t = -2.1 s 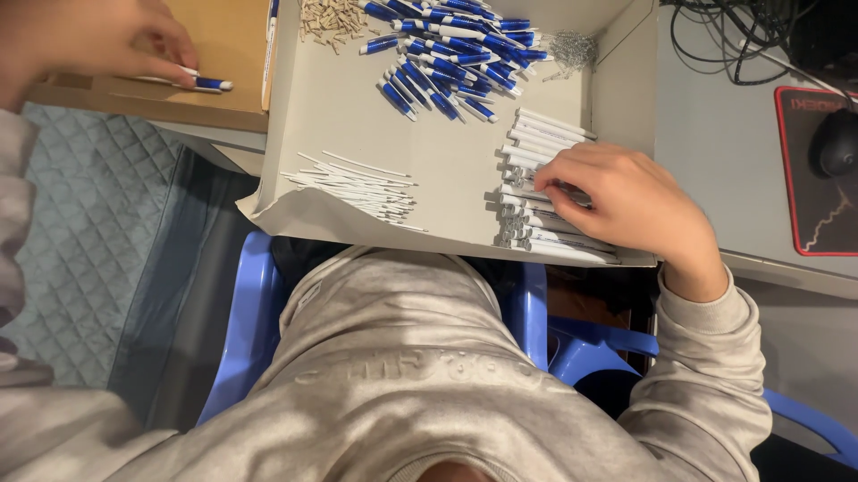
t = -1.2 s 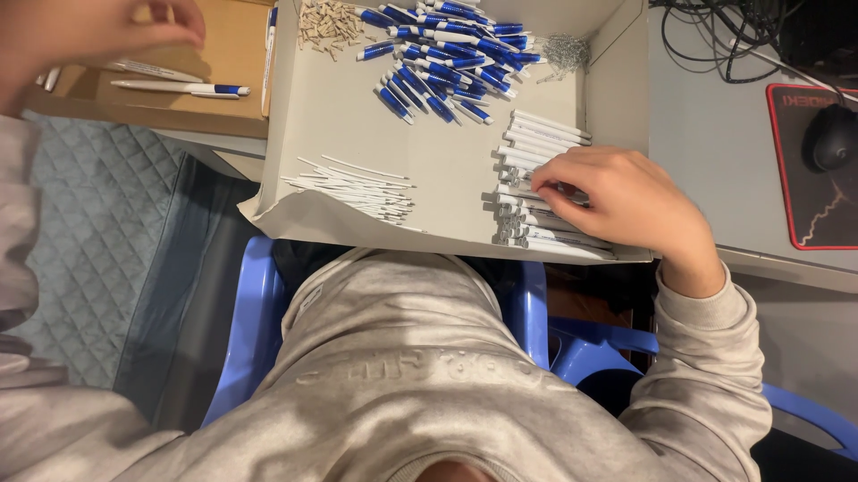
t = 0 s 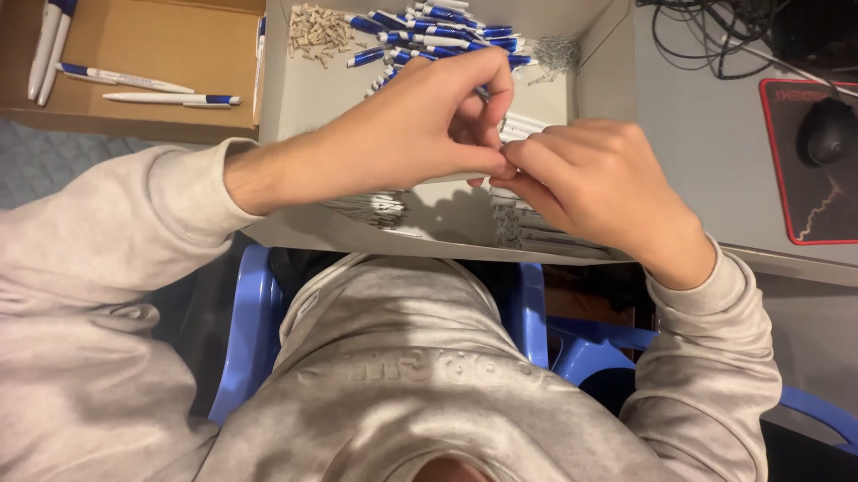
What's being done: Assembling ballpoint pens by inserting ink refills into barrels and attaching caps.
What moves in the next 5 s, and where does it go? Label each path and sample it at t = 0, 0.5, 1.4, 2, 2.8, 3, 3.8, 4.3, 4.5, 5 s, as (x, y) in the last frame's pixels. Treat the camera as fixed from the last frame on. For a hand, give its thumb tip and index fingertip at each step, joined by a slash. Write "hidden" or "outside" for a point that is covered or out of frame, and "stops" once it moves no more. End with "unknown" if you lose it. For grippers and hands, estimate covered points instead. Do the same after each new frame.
white ballpoint pen with blue cap: hidden (454, 151) (460, 173) (459, 162) (465, 159) (463, 161) (467, 165) (469, 160) (468, 161) (464, 153)
left hand: (504, 170)/(484, 125) outside/(478, 470) (403, 186)/(413, 166) (409, 178)/(427, 164) (410, 154)/(423, 161) (410, 155)/(421, 165) (410, 162)/(395, 192) (418, 172)/(427, 143) (414, 171)/(423, 157) (411, 154)/(416, 161)
right hand: (496, 168)/(533, 169) (533, 154)/(546, 165) (533, 154)/(542, 183) (537, 151)/(538, 181) (530, 157)/(568, 191) (528, 159)/(568, 190) (527, 161)/(564, 192) (535, 153)/(563, 188) (533, 156)/(561, 188) (532, 154)/(530, 179)

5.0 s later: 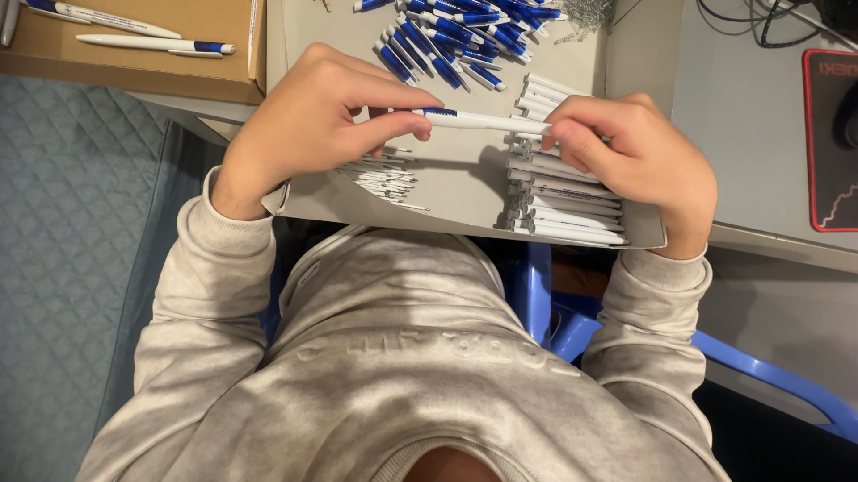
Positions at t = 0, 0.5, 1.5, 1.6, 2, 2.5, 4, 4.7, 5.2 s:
right hand: (559, 125)/(552, 153) (550, 131)/(554, 139) (542, 140)/(549, 134) (552, 131)/(545, 131) (549, 131)/(555, 134) (555, 122)/(566, 158) (553, 122)/(566, 156) (554, 122)/(562, 156) (545, 137)/(541, 122)

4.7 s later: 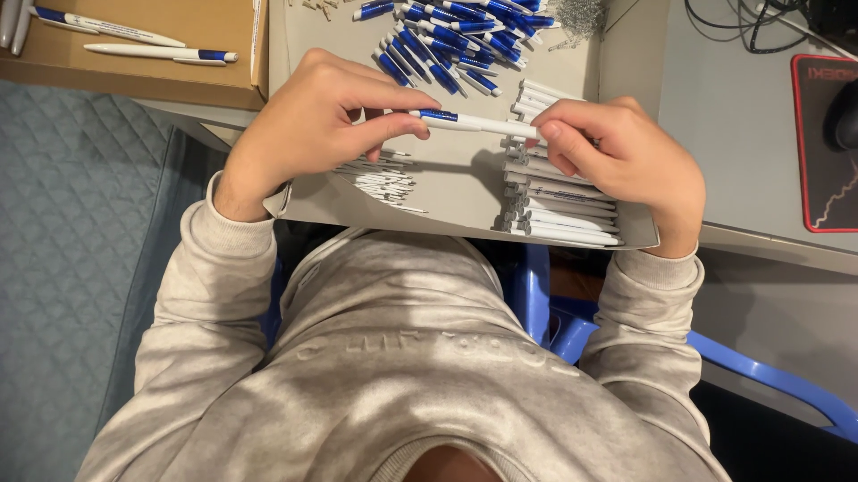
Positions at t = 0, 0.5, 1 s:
right hand: (549, 126)/(558, 158) (540, 141)/(536, 126) (538, 139)/(544, 137)

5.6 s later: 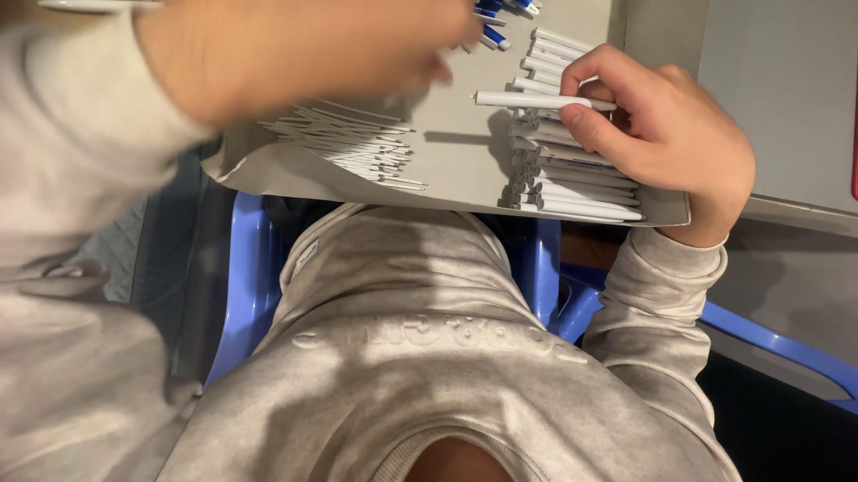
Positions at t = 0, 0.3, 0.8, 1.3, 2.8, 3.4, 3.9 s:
white ballpoint pen with blue cap: (539, 102) (537, 103) (543, 109) (553, 114) (560, 116) (568, 112) (568, 119)
left hand: (425, 60)/(413, 56) (454, 116)/(419, 90) (438, 93)/(433, 94) (394, 82)/(393, 96) (243, 103)/(242, 116) (499, 121)/(475, 101) (502, 118)/(473, 107)
right hand: (571, 111)/(577, 97) (570, 113)/(576, 99) (568, 118)/(568, 99) (563, 124)/(546, 106) (561, 128)/(550, 112) (576, 120)/(557, 108) (580, 126)/(555, 113)

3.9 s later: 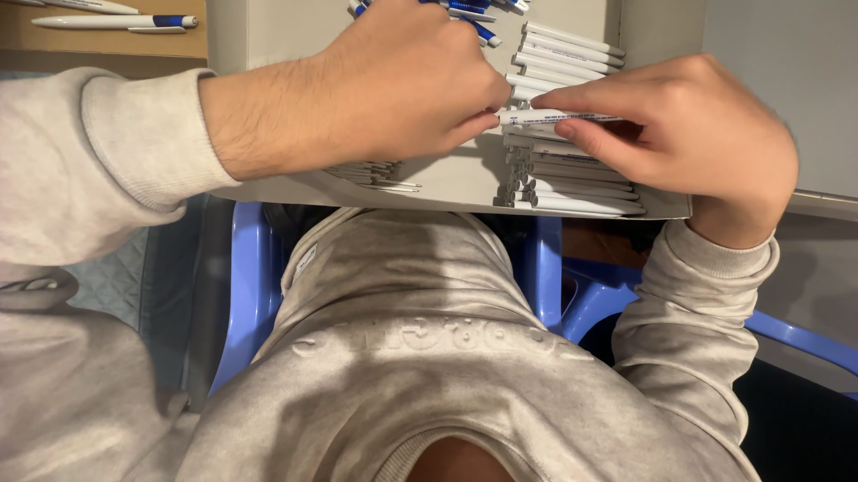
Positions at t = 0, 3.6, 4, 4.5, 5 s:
white ballpoint pen with blue cap: (83, 4) (336, 11) (421, 91) (453, 115) (459, 97)
left hand: (491, 117)/(461, 108) (265, 52)/(269, 17) (414, 91)/(419, 78) (433, 125)/(440, 99) (391, 96)/(408, 87)
right hand: (570, 123)/(544, 110) (553, 132)/(544, 139) (533, 136)/(506, 76) (531, 116)/(545, 149) (543, 106)/(537, 121)

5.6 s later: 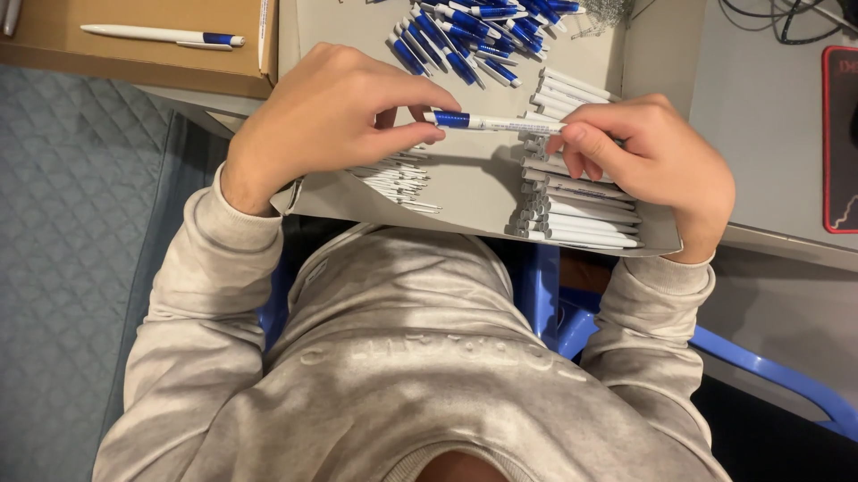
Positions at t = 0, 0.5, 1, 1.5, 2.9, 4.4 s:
left hand: (436, 127)/(449, 117) (438, 128)/(456, 112) (441, 121)/(455, 121) (440, 113)/(439, 134) (437, 102)/(415, 140) (435, 103)/(417, 139)
right hand: (566, 128)/(565, 168) (567, 125)/(562, 155) (565, 129)/(572, 169) (562, 137)/(572, 166) (584, 118)/(572, 135) (582, 120)/(589, 158)

